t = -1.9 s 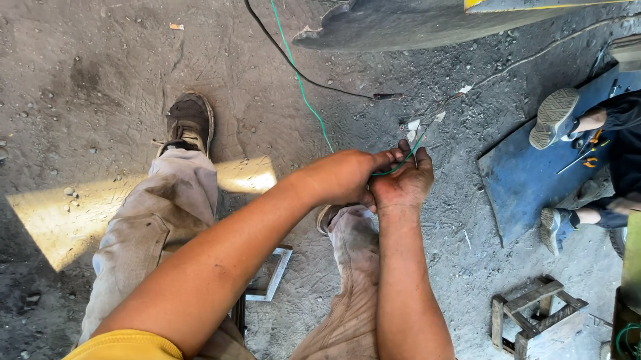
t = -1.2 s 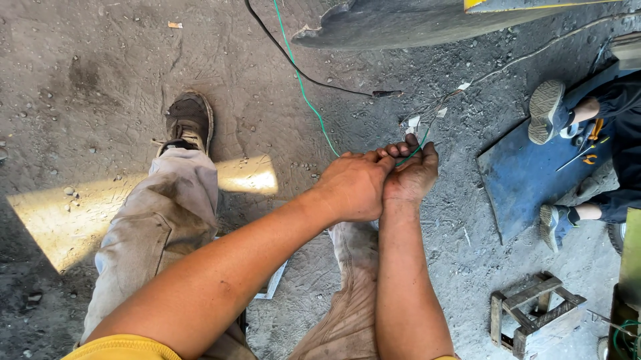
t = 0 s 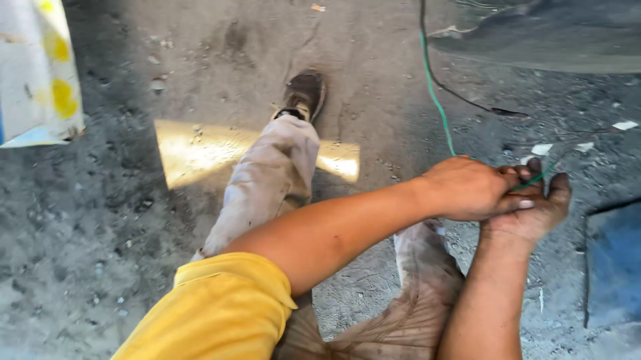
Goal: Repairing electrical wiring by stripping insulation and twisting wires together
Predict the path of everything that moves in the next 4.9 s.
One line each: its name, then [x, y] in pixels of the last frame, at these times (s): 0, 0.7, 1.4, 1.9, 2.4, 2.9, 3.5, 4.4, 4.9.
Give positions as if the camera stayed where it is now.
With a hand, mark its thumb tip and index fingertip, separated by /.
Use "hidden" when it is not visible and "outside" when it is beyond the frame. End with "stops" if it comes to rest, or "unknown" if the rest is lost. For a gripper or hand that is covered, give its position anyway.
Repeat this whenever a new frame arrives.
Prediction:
green insulated wire: [445, 122] [436, 133] [433, 129] [431, 131] [440, 133] [415, 129] [429, 134] stops
gray multi-wire cable with white tags: [623, 126] [617, 135] [637, 133] [636, 134] [634, 145] [634, 150] stops
left hand: [522, 205]/[496, 191] [491, 205]/[472, 202] [473, 190]/[471, 185] [470, 188]/[468, 186] [497, 206]/[478, 204] [463, 195]/[453, 194] [493, 189]/[482, 192] stops
right hand: [563, 178]/[540, 170] [541, 178]/[518, 167] [498, 163]/[500, 158] [496, 162]/[496, 157] [557, 185]/[542, 178] [547, 186]/[548, 183] [552, 185]/[546, 184] stops

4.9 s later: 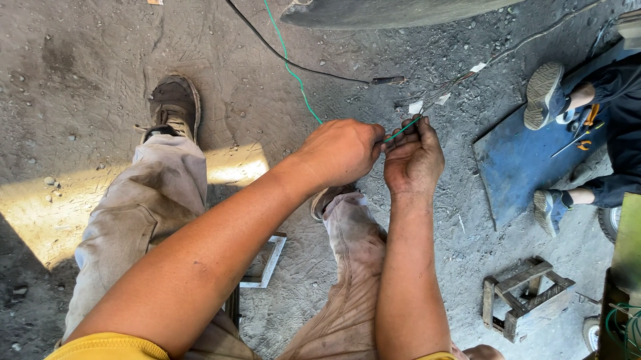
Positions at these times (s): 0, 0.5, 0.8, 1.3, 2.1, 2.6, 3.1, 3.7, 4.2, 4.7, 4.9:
green insulated wire: [309, 106] [308, 107] [308, 107] [309, 107] [306, 102] [301, 101] [305, 101] [306, 102] [289, 92] [298, 85] [301, 82]
gray multi-wire cable with white tags: [478, 68] [478, 67] [478, 67] [478, 65] [485, 61] [480, 62] [486, 62] [482, 63] [478, 49] [486, 45] [490, 41]
left hand: [375, 146]/[368, 151] [374, 147]/[368, 151] [374, 147]/[368, 151] [375, 145]/[369, 149] [378, 145]/[371, 144] [375, 142]/[371, 141] [377, 143]/[372, 142] [377, 141]/[372, 140] [369, 109]/[357, 113] [377, 103]/[371, 103] [383, 101]/[378, 101]
right hand: [428, 121]/[420, 120] [429, 121]/[420, 119] [429, 121]/[420, 119] [429, 120]/[419, 118] [415, 124]/[438, 99] [426, 130]/[468, 102] [420, 129]/[445, 93] [414, 130]/[427, 99] [387, 139]/[397, 110] [383, 142]/[408, 115] [385, 145]/[408, 115]

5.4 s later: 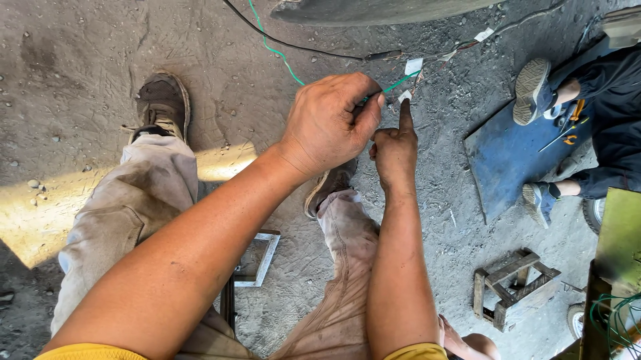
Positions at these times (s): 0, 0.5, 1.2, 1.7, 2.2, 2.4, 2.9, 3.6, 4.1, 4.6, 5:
gray multi-wire cable with white tags: [484, 35] [483, 36] [483, 24] [476, 40] stops
right hand: [381, 137]/[405, 107] [371, 123]/[400, 106] [407, 119]/[432, 101] [439, 120]/[449, 120] [442, 121]/[449, 121] [441, 121]/[449, 123] [439, 120]/[451, 122] [441, 118]/[438, 123] [437, 122]/[435, 124] [443, 123]/[434, 131] [447, 121]/[434, 134]

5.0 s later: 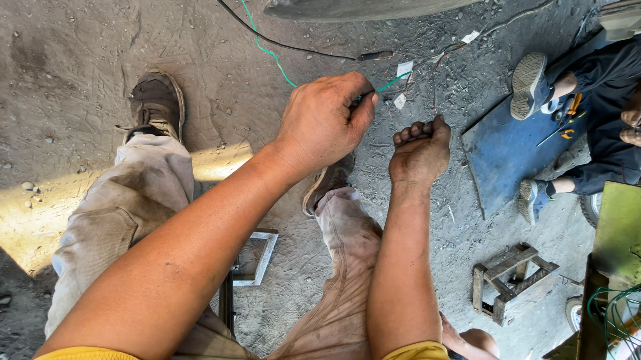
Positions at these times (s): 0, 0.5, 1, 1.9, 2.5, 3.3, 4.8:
right hand: [444, 118]/[430, 131] [454, 116]/[429, 132] [444, 113]/[426, 128] [421, 108]/[424, 103] [419, 107]/[424, 103] [430, 109]/[436, 104] [427, 108]/[420, 105]

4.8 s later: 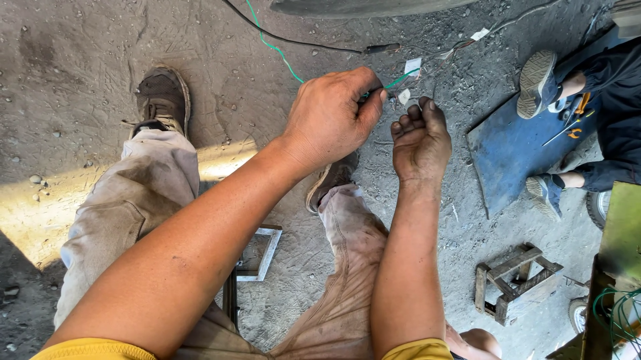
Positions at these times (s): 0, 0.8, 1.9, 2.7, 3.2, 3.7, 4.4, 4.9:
green insulated wire: [294, 75] [293, 76] [294, 76] [292, 76] [295, 76] [302, 78] [289, 49] [294, 34]
gray multi-wire cable with white tags: [480, 35] [478, 35] [483, 48] [480, 48] [480, 36] [478, 44] [486, 36] [495, 16]
left hand: [376, 95]/[365, 96] [378, 97]/[371, 97] [379, 97]/[373, 96] [377, 96]/[371, 97] [381, 100]/[372, 98] [374, 122]/[367, 114] [365, 122]/[359, 114] [362, 110]/[356, 101]
right hand: [432, 105]/[426, 102] [446, 107]/[443, 104] [456, 110]/[457, 119] [445, 112]/[452, 121] [456, 109]/[453, 109] [422, 108]/[423, 105] [387, 211]/[400, 200] [400, 202]/[408, 205]

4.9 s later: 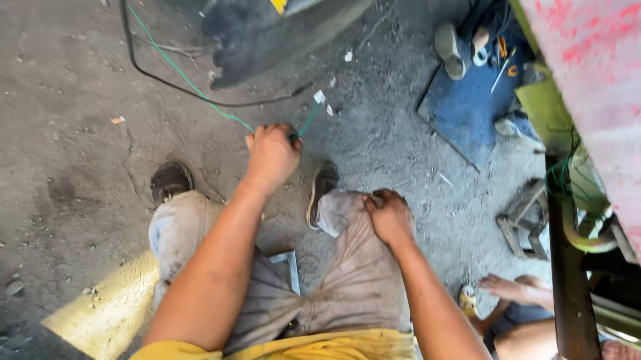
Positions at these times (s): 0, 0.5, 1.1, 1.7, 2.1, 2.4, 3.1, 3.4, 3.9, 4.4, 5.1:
green insulated wire: [232, 118] [222, 119] [225, 127] [238, 131] [224, 144] [225, 144] [220, 144] [221, 142] [223, 135] stops
gray multi-wire cable with white tags: [349, 56] [344, 63] [339, 58] [346, 81] [335, 79] [334, 76] [336, 76] [336, 75] [343, 71] stops
left hand: [298, 144]/[292, 140] [283, 139]/[280, 134] [287, 145]/[282, 143] [295, 149]/[288, 151] [286, 159]/[280, 160] [288, 159]/[282, 157] [282, 158]/[277, 155] [282, 152]/[275, 146] [279, 147]/[274, 143] stops
right hand: [363, 197]/[374, 197] [363, 211]/[371, 208] [361, 211]/[369, 208] [356, 220]/[363, 216] [366, 229]/[371, 224] [366, 225]/[371, 219] [366, 225]/[371, 221] [369, 228]/[373, 225] [366, 225]/[370, 222] stops

